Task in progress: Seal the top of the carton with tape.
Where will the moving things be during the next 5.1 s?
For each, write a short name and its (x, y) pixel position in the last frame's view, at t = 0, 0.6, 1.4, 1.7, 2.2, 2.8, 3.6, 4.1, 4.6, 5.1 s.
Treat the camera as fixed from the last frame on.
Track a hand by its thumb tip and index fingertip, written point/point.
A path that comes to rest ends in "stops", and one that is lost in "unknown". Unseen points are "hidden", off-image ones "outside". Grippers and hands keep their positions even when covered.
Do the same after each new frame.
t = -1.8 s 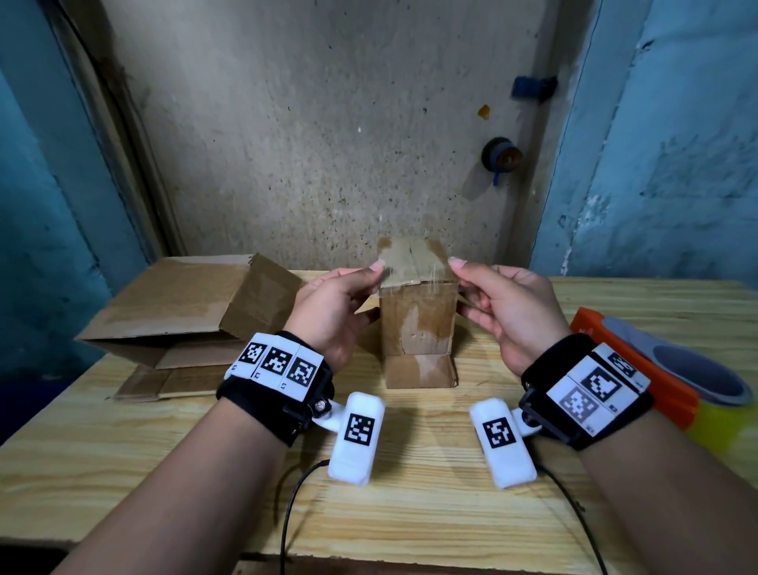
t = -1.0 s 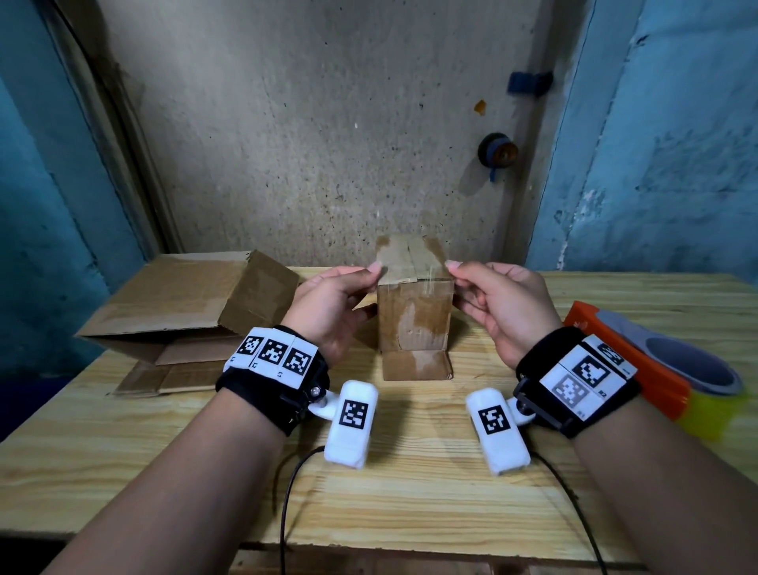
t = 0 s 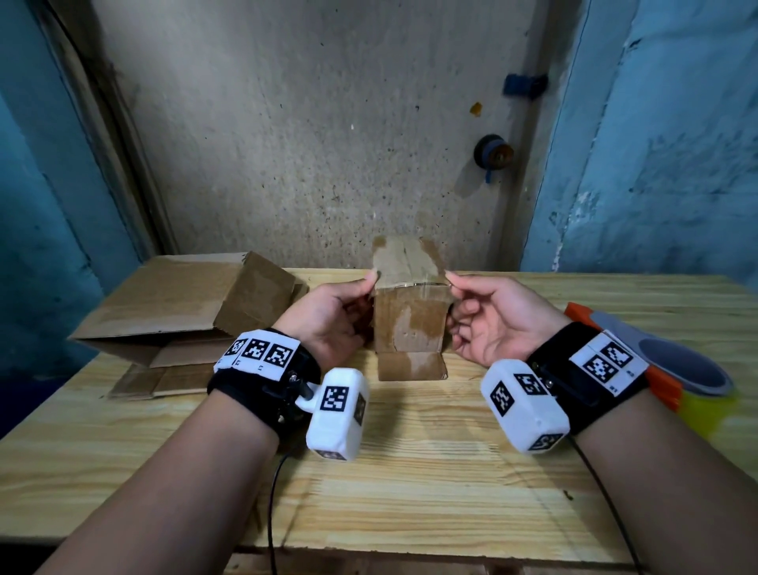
small taped brown carton: (410, 307) (411, 307) (408, 301) (409, 302) (409, 301) (402, 296) (393, 298) (401, 305) stops
left hand: (382, 275)/(384, 286) (380, 279)/(376, 285) (376, 280)/(393, 269) (377, 281)/(399, 271) (381, 293)/(394, 258) (350, 281)/(346, 283) (369, 260)/(350, 289) (375, 262)/(363, 305) (379, 258)/(379, 315) (378, 263)/(366, 305)
right hand: (443, 276)/(456, 291) (443, 286)/(453, 302) (448, 279)/(434, 268) (450, 281)/(431, 271) (448, 292)/(431, 265) (450, 282)/(446, 271) (455, 252)/(451, 282) (441, 260)/(440, 301) (445, 258)/(444, 300) (440, 271)/(440, 299)

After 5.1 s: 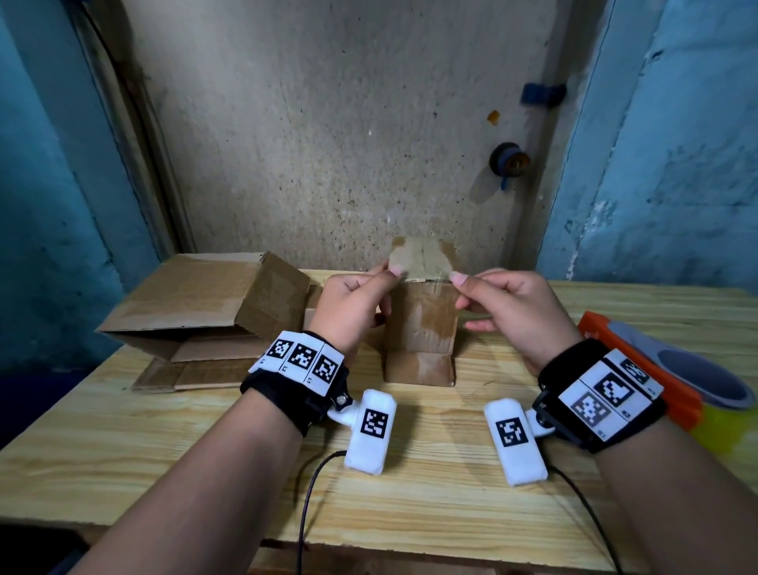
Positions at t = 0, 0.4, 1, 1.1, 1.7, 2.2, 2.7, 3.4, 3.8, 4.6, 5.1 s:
left hand: (396, 266)/(384, 307) (396, 268)/(385, 305) (401, 275)/(400, 303) (400, 275)/(400, 303) (402, 283)/(398, 311) (403, 289)/(392, 316) (397, 289)/(391, 314) (399, 298)/(402, 266) (420, 287)/(408, 275) (391, 274)/(404, 264) (384, 282)/(402, 265)
right hand: (458, 275)/(456, 303) (457, 274)/(454, 298) (461, 275)/(460, 300) (461, 275)/(461, 300) (458, 284)/(458, 308) (456, 292)/(465, 313) (456, 289)/(465, 312) (448, 311)/(455, 256) (440, 287)/(443, 268) (461, 280)/(455, 260) (462, 292)/(456, 263)

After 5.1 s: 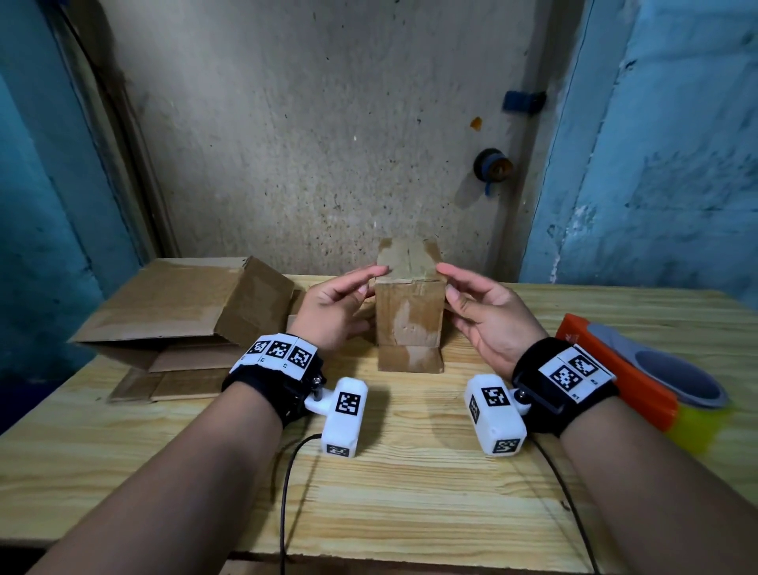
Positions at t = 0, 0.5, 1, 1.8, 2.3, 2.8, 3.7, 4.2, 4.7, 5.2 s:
left hand: (367, 287)/(385, 270) (411, 289)/(404, 273) (387, 278)/(394, 266) (380, 277)/(392, 270) (404, 301)/(391, 273) (396, 283)/(387, 271) (401, 290)/(386, 274) (388, 272)/(389, 266) (383, 259)/(391, 255) (380, 268)/(392, 257)
right hand: (445, 296)/(438, 267) (419, 291)/(447, 276) (438, 296)/(441, 275) (450, 280)/(438, 267) (416, 279)/(433, 273) (417, 295)/(433, 272) (413, 294)/(432, 268) (432, 274)/(432, 256) (443, 279)/(434, 252) (448, 273)/(436, 250)

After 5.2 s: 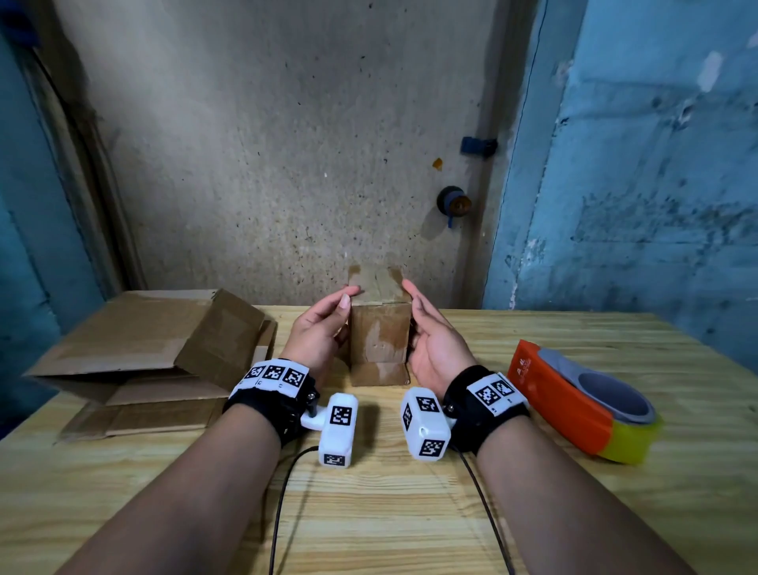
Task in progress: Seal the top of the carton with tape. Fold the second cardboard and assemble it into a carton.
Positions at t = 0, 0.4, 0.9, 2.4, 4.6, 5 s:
small taped brown carton: (379, 325) (379, 324) (379, 325) (382, 324) (603, 252) (663, 336)
left hand: (349, 300)/(360, 289) (348, 302)/(358, 290) (349, 297)/(357, 290) (361, 305)/(325, 275) (523, 196)/(531, 250) (636, 258)/(592, 321)
right hand: (412, 304)/(401, 282) (415, 310)/(403, 286) (411, 302)/(402, 285) (413, 303)/(416, 294) (651, 234)/(659, 236) (723, 287)/(685, 333)

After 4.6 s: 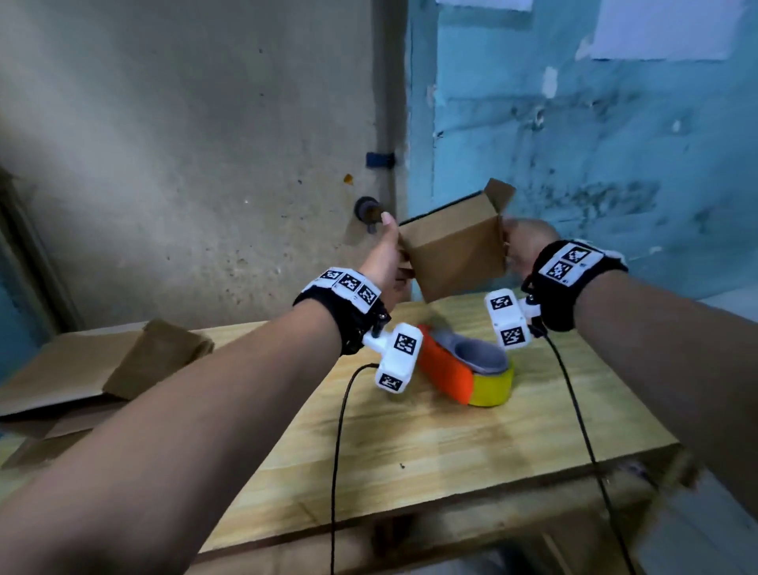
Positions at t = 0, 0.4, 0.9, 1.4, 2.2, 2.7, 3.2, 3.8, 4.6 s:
small taped brown carton: (456, 245) (521, 304) (506, 304) stops
folding brown cardboard carton: (95, 376) (95, 376) (95, 376) (95, 376) (95, 376) (153, 327) (294, 311) (299, 331) (297, 338)
left hand: (386, 210)/(413, 249) (487, 246)/(477, 299) (392, 188)/(390, 251) (200, 293)/(246, 322) outside (77, 312)/(95, 328) (250, 280)/(272, 294) (251, 328)/(263, 330) (248, 317)/(270, 324)
right hand: (502, 224)/(503, 226) (560, 258)/(554, 298) (547, 184)/(571, 225) (313, 273)/(324, 316) (169, 310)/(199, 335) (180, 295)/(215, 313) (326, 292)/(323, 302) (348, 319)/(340, 310) (319, 320)/(331, 332)

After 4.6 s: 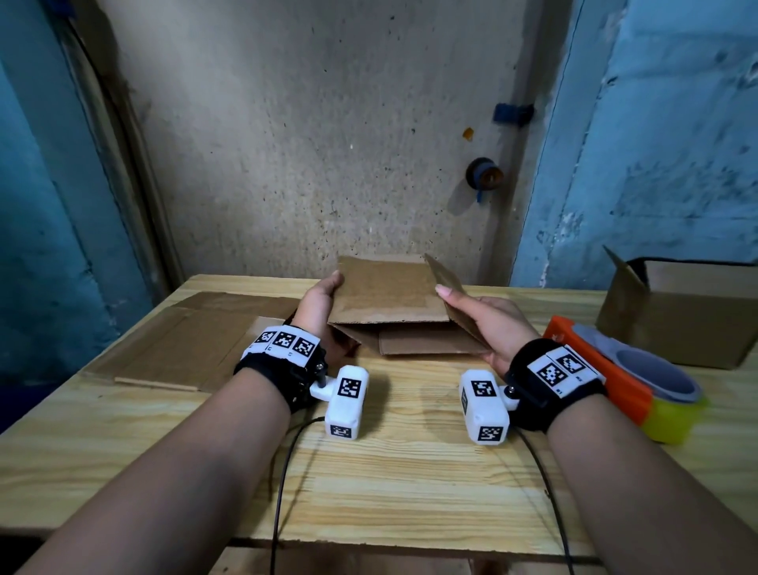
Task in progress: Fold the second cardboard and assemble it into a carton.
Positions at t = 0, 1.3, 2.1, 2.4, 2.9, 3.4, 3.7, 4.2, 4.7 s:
folding brown cardboard carton: (403, 306) (434, 293) (415, 258) (427, 262) (415, 273) (419, 275) (422, 275) (417, 274) (408, 269)
left hand: (350, 272)/(368, 285) (361, 259)/(390, 287) (338, 252)/(371, 265) (358, 259)/(387, 268) (384, 274)/(379, 282) (385, 278)/(380, 280) (379, 270)/(381, 275) (377, 265)/(388, 275) (366, 256)/(363, 248)
right hand: (436, 288)/(441, 305) (512, 250)/(474, 261) (483, 257)/(453, 256) (500, 245)/(470, 258) (460, 265)/(453, 259) (456, 263)/(442, 260) (455, 267)/(442, 263) (465, 259)/(447, 262) (467, 260)/(458, 252)

